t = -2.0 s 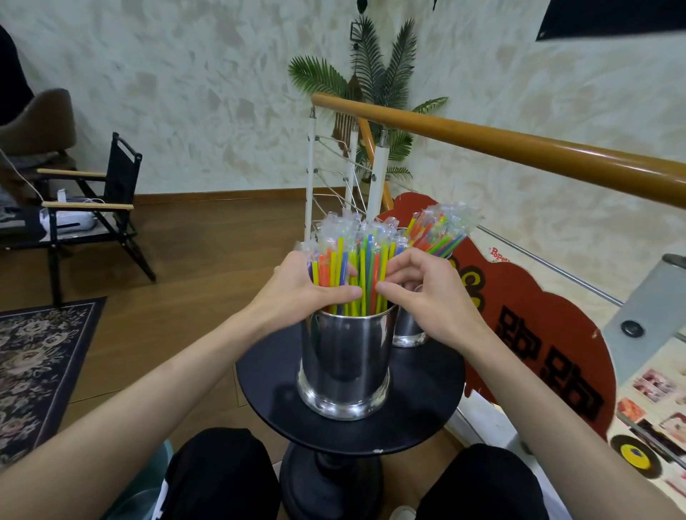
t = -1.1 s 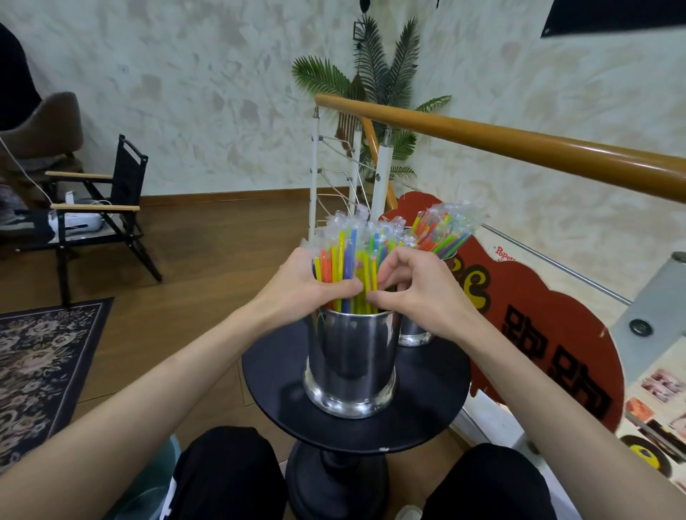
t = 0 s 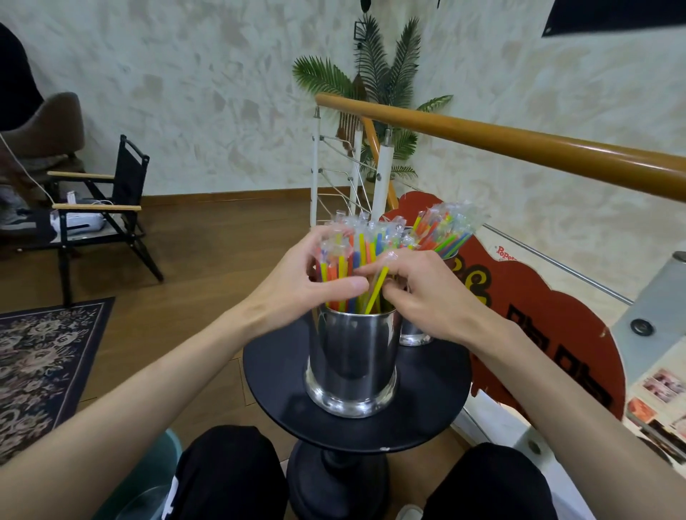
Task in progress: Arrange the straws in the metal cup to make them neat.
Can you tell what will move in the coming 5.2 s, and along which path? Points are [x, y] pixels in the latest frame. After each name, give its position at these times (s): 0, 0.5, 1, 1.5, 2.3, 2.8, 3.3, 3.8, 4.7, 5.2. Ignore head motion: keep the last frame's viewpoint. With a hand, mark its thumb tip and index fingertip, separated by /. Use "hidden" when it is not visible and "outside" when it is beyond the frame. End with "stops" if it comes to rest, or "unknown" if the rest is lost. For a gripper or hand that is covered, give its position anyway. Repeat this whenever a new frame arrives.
bundle of colorful wrapped straws: [357, 266] [354, 269] [362, 273] [353, 269] [350, 268] [351, 266] [353, 266] [357, 263] [375, 261] [372, 264]
small bunch of yellow and orange straws: hidden [380, 253] [375, 196] [380, 215] [337, 259] [341, 263] hidden hidden hidden hidden
left hand: [369, 284]/[356, 232] [358, 279]/[361, 244] [356, 283]/[354, 270] [352, 284]/[348, 241] [349, 267]/[346, 249] [349, 301]/[347, 231] [326, 211]/[353, 240] [385, 271]/[369, 248] [357, 265]/[340, 267] [357, 258]/[363, 262]
right hand: [387, 280]/[352, 270] [396, 252]/[375, 237] [406, 159]/[394, 151] [349, 263]/[367, 272] [360, 296]/[354, 288] [348, 269]/[356, 280] [332, 293]/[349, 297] [350, 287]/[369, 303] [344, 310]/[364, 312] [385, 270]/[404, 277]

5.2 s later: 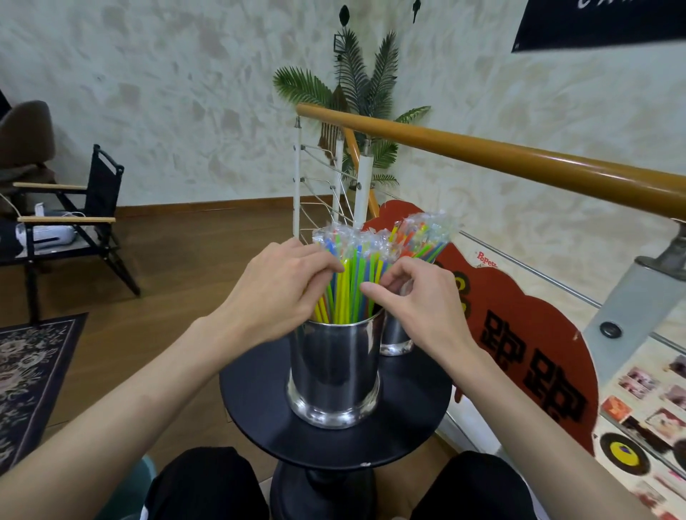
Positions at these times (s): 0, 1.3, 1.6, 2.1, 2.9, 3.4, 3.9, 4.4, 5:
small bunch of blue, orange and green straws: hidden hidden hidden [352, 280] [363, 268] [351, 238] [345, 233] [368, 188] [349, 237]
left hand: [332, 271]/[339, 274] [361, 278]/[344, 272] [353, 273]/[340, 278] [347, 269]/[335, 277] [350, 278]/[346, 270] [358, 269]/[338, 293] [357, 265]/[326, 285] [329, 279]/[339, 282] [333, 270]/[340, 255]
right hand: [361, 282]/[381, 288] [353, 285]/[373, 303] [348, 291]/[357, 285] [359, 274]/[364, 271] [352, 268]/[362, 276] [348, 229]/[362, 219] [360, 255]/[335, 233] [382, 172]/[374, 159] [332, 269]/[355, 277]

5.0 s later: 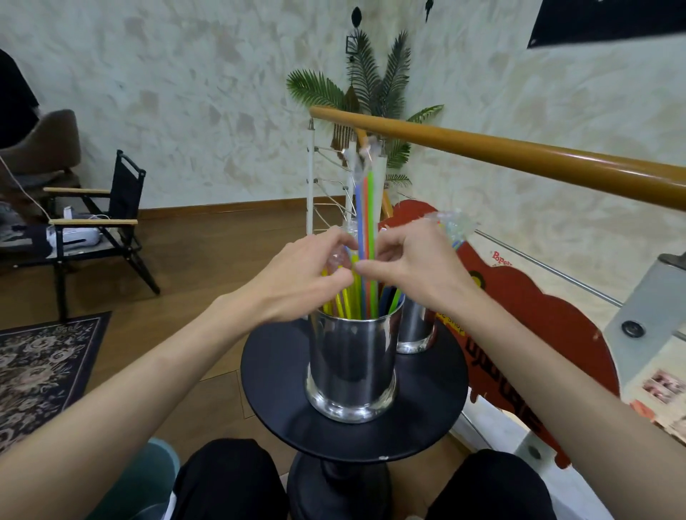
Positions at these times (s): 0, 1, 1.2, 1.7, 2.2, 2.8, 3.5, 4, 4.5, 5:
left hand: [353, 267]/[358, 253] [358, 259]/[359, 265] [357, 268]/[362, 269] [371, 273]/[358, 276] [354, 272]/[357, 270] [375, 267]/[348, 259] [355, 269]/[350, 253] [345, 265]/[355, 254] [333, 275]/[354, 247] [359, 264]/[356, 263]
right hand: [351, 267]/[373, 274] [365, 270]/[387, 257] [361, 256]/[380, 250] [360, 260]/[373, 249] [368, 259]/[371, 241] [363, 254]/[363, 241] [349, 276]/[381, 280] [366, 277]/[381, 296] [362, 263]/[384, 283] [347, 296]/[358, 288]

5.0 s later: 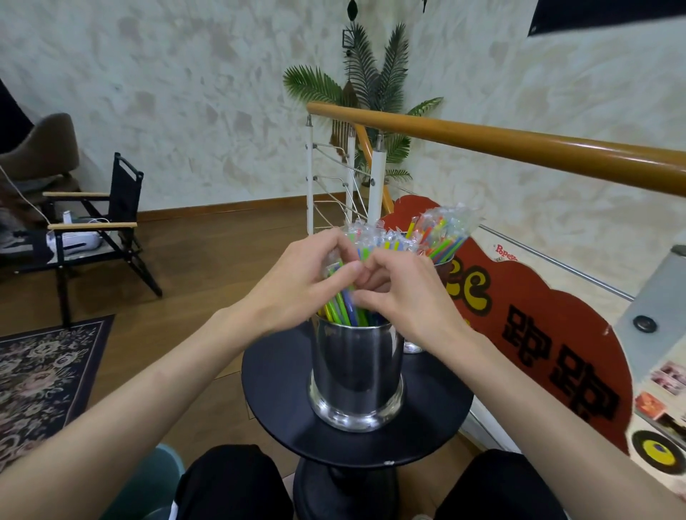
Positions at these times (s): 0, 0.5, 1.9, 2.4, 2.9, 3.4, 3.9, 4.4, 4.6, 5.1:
bundle of colorful wrapped straws: [359, 273] [373, 276] [370, 277] [365, 276] [365, 277] [367, 275] [365, 274] [368, 274] [370, 273] [374, 274]
left hand: [359, 264]/[356, 263] [359, 276]/[359, 274] [382, 266]/[377, 262] [403, 284]/[369, 278] [386, 272]/[368, 269] [371, 263]/[368, 267] [356, 267]/[354, 225] [385, 263]/[372, 266] [371, 272]/[357, 280] [360, 283]/[349, 285]
right hand: [348, 298]/[359, 289] [391, 285]/[422, 302] [385, 259]/[390, 267] [373, 270]/[380, 270] [384, 274]/[373, 265] [379, 282]/[380, 273] [377, 275]/[385, 266] [366, 283]/[382, 275] [377, 290]/[396, 283] [386, 292]/[407, 303]

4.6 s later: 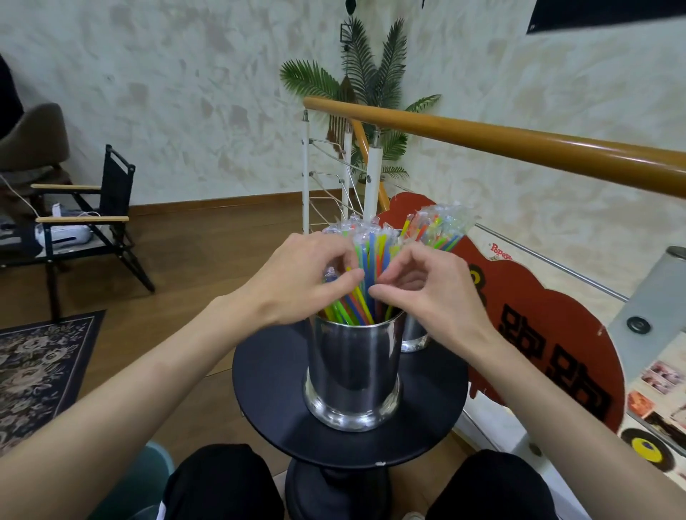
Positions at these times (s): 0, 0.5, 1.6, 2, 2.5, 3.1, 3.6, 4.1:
left hand: [364, 271]/[349, 278] [352, 281]/[341, 284] [379, 258]/[367, 262] [373, 249]/[367, 251] [377, 257]/[371, 257] [370, 257]/[368, 255] [383, 263]/[374, 262] [348, 241]/[361, 252]
right hand: [370, 289]/[389, 282] [379, 290]/[400, 302] [380, 277]/[388, 289] [378, 262]/[387, 269] [375, 267]/[378, 273] [363, 280]/[372, 277] [352, 288]/[357, 278] [382, 285]/[365, 281]

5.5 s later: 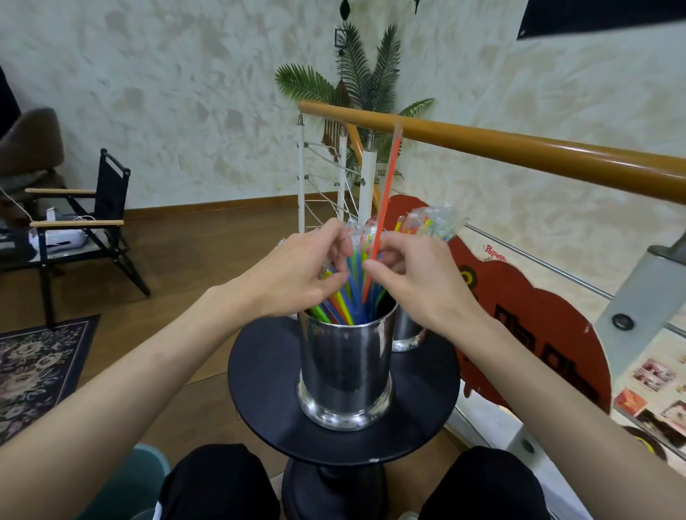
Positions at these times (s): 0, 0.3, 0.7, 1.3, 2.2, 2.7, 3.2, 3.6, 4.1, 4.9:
orange wrapped straw: [382, 220] [349, 253] [352, 250] [346, 282] hidden hidden hidden hidden hidden hidden
blue wrapped straw: hidden hidden hidden hidden hidden hidden hidden [368, 263] [371, 248] [357, 230]
left hand: [349, 277]/[349, 255] [352, 277]/[350, 245] [350, 255]/[349, 225] [361, 274]/[351, 255] [357, 285]/[338, 290] [360, 283]/[347, 287] [358, 283]/[360, 278] [366, 277]/[362, 269] [376, 269]/[359, 276] [358, 225]/[352, 248]
right hand: [362, 260]/[371, 267] [354, 297]/[360, 300] [355, 292]/[368, 305] [364, 269]/[375, 271] [361, 250]/[384, 236] [370, 247]/[372, 237] [355, 247]/[365, 244] [363, 232]/[365, 240] [369, 211]/[371, 223] [371, 263]/[358, 237]

